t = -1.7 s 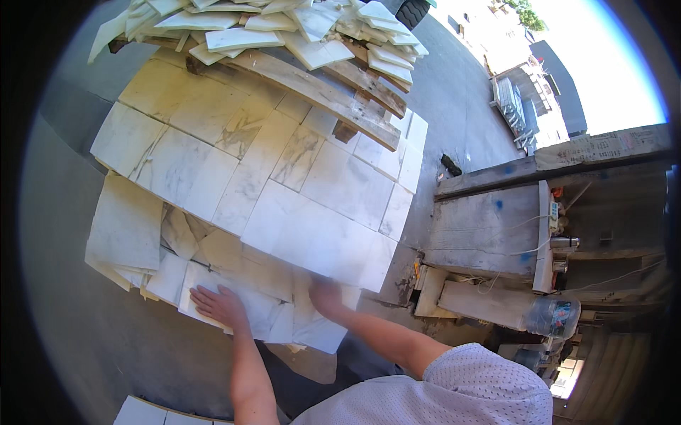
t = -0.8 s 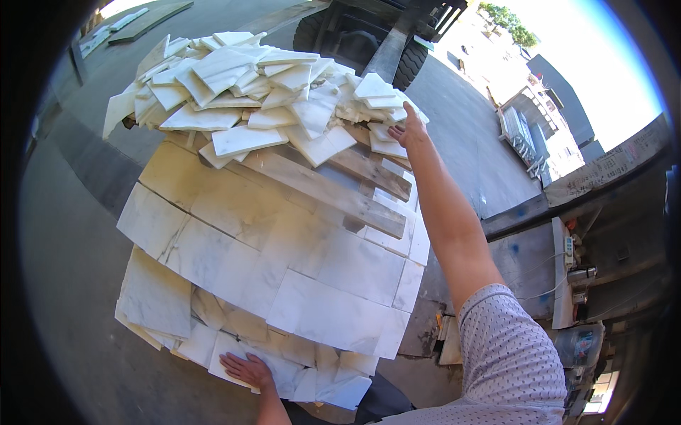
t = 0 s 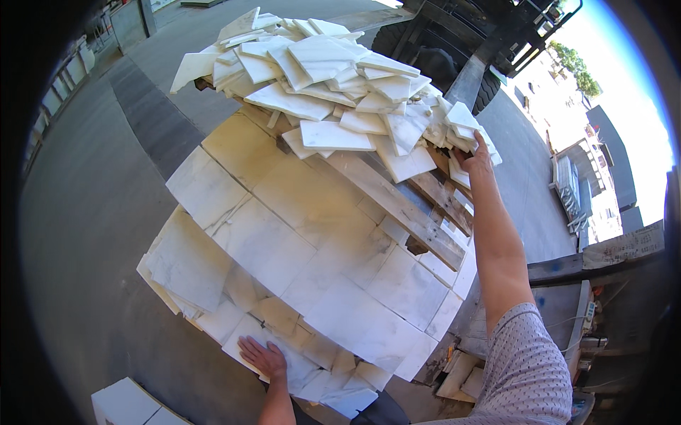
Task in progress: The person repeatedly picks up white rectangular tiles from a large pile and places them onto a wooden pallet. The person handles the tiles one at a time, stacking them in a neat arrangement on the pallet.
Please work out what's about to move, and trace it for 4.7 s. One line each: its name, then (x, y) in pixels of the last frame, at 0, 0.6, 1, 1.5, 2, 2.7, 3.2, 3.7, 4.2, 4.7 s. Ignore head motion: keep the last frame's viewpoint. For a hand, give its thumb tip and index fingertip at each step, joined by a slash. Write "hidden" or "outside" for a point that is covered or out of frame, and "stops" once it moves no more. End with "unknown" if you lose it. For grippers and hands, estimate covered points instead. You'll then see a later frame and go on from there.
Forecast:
bunch of white marble tile offcuts: (462, 132) (470, 144) (467, 258) (352, 384) (325, 416) (283, 388) (260, 365) (253, 359) stops
triangular white marble tile: (461, 116) (464, 123) (446, 205) (427, 224) stops
large angular white marble tile: hidden hidden (463, 260) (357, 386) (329, 419) (289, 387) (267, 359) (309, 338) (274, 328) (258, 282)
left hand: (267, 343)/(246, 337) (265, 341)/(245, 336) (265, 339)/(244, 333) (300, 364)/(311, 358) (298, 417)/(315, 405) (267, 400)/(281, 389) (241, 381)/(255, 368) (238, 377)/(249, 366) stops
right hand: (473, 129)/(470, 139) (482, 144)/(478, 150) (486, 262)/(475, 251) (380, 391)/(372, 374) (342, 415)/(335, 405) (312, 378)/(311, 371) (296, 346)/(290, 346) (329, 345)/(327, 342) (296, 337)/(293, 336) (270, 299)/(269, 295)

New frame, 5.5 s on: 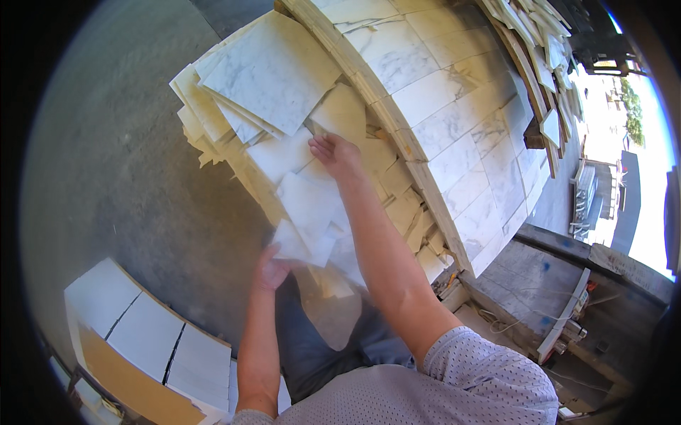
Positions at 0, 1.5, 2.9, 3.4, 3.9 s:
bunch of white marble tile offcuts: (308, 221) (297, 272) (286, 264) (294, 267) (292, 272)
small white marble shard: hidden (317, 143) (313, 201) (350, 172) (345, 106)
left hand: (276, 244)/(290, 233) (271, 272)/(285, 262) (262, 266)/(275, 255) (269, 269)/(280, 256) (267, 275)/(278, 263)
right hand: (331, 134)/(322, 136) (300, 162)/(341, 155) (326, 211)/(334, 181) (354, 192)/(371, 161) (336, 111)/(344, 119)

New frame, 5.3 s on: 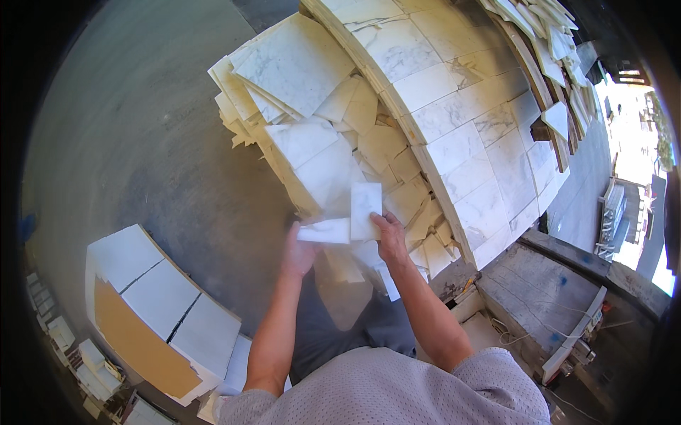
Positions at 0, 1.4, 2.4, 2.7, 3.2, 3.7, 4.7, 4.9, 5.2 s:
bunch of white marble tile offcuts: (323, 231) (373, 159) (377, 142) (377, 142) hidden hidden hidden hidden hidden
triangular white marble tile: (557, 119) (557, 119) (557, 119) (557, 119) (557, 119) (557, 119) (448, 276) (413, 277) (397, 229)
small rectangular white marble tile: (366, 210) (392, 259) (391, 168) stops
left hand: (295, 221)/(313, 217) (345, 154)/(355, 156) (324, 227)/(332, 231) (324, 237)/(331, 242) (376, 210)/(375, 208) (464, 169)/(459, 143) (425, 307)/(426, 272) (397, 292)/(398, 276) (380, 228)/(380, 236)
right hand: (375, 216)/(369, 213) (399, 266)/(393, 263) (392, 180)/(389, 177) (394, 182)/(390, 180) (400, 232)/(392, 227) (537, 145)/(557, 129) (466, 258)/(455, 252) (424, 256)/(416, 256) (409, 224)/(407, 224)

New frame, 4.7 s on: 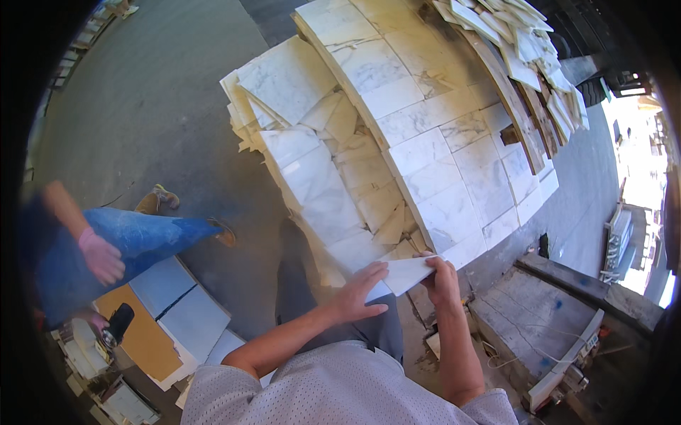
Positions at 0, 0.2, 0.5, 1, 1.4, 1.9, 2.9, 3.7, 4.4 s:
triangular white marble tile: (408, 273) (377, 273) (369, 230) (377, 207) hidden hidden hidden hidden hidden
stack of white marble tiles: (580, 108) (580, 108) (580, 108) (580, 108) (580, 108) (580, 108) (568, 104) (571, 105) (551, 201)
left hand: (385, 302)/(387, 268) (361, 288)/(363, 272) (355, 229)/(356, 238) (355, 225)/(350, 232) (361, 230)/(359, 231) (415, 131)/(409, 112) (409, 139)/(403, 117) (408, 136)/(405, 115) (409, 132)/(404, 111)
right hand: (431, 260)/(422, 255) (394, 258)/(387, 258) (382, 227)/(380, 227) (381, 218)/(383, 216) (377, 229)/(378, 226) (499, 218)/(489, 210) (568, 92)/(564, 105) (572, 98)/(580, 112) (556, 212)/(547, 194)

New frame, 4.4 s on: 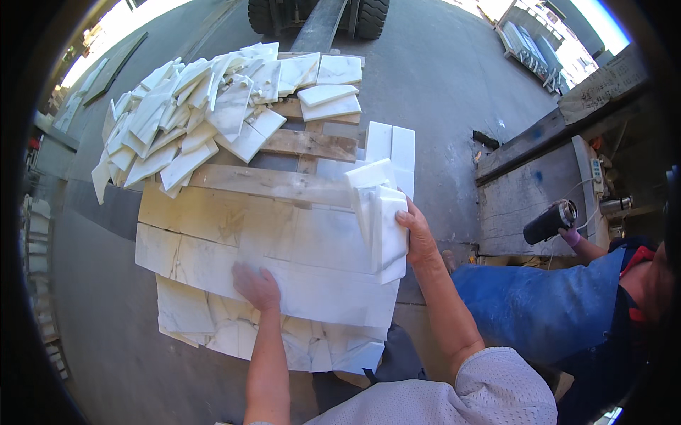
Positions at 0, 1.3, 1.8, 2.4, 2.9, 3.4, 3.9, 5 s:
stack of white marble tiles: (380, 218) (301, 407) (293, 419) (297, 418) (304, 410) (290, 395) stops
wide white marble tile: hidden (280, 362) (248, 353) (242, 345) stops
gray-edged white marble tile: hidden hidden hidden hidden hidden (315, 349) (316, 347) (284, 349)
left hand: (262, 269)/(243, 262) (298, 403)/(309, 392) (292, 416)/(302, 404) (296, 415)/(306, 404) (305, 395)/(318, 385) (288, 389)/(292, 377) (288, 393)/(294, 383) (288, 387)/(297, 374)
right hand: (399, 213)/(388, 189) (295, 346)/(297, 346) (275, 347)/(262, 342) (273, 356)/(265, 336) (314, 390)/(315, 387) (331, 340)/(329, 344) (330, 337)/(330, 340) (321, 398)/(318, 373)

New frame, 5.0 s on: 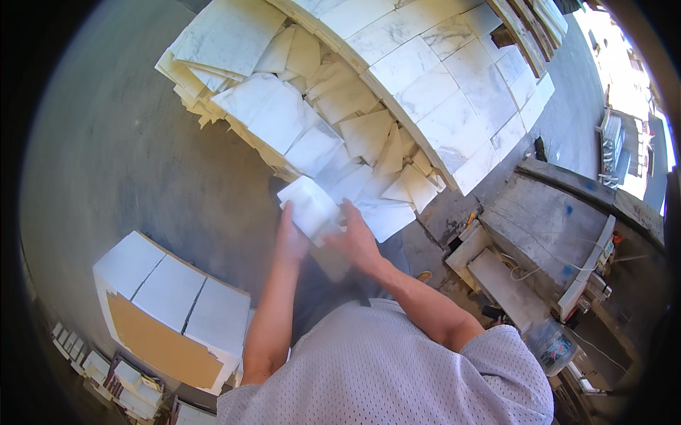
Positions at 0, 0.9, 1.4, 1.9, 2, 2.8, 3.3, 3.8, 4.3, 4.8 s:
stack of white marble tiles: (311, 207) (263, 206) (277, 224) (319, 198) (327, 198) (284, 217) (331, 201) (368, 137) (357, 118) hidden
rectangular white marble tile: hidden hidden hidden (321, 195) (331, 196) (335, 84) (341, 89) (341, 89) (341, 89) hidden
left hand: (286, 202)/(305, 192) (246, 203)/(258, 192) (257, 219)/(271, 207) (295, 190)/(312, 181) (302, 189)/(313, 180) (268, 211)/(276, 204) (318, 187)/(327, 189) (338, 110)/(327, 80) (317, 128)/(309, 108) (366, 88)/(356, 67)
right hand: (326, 236)/(344, 201) (309, 109)/(329, 104) (305, 143)/(311, 135) (340, 206)/(341, 196) (350, 203)/(348, 195) (346, 102)/(343, 100) (351, 203)/(345, 203) (375, 148)/(371, 147) (364, 127)/(361, 130) (389, 165)/(381, 167)

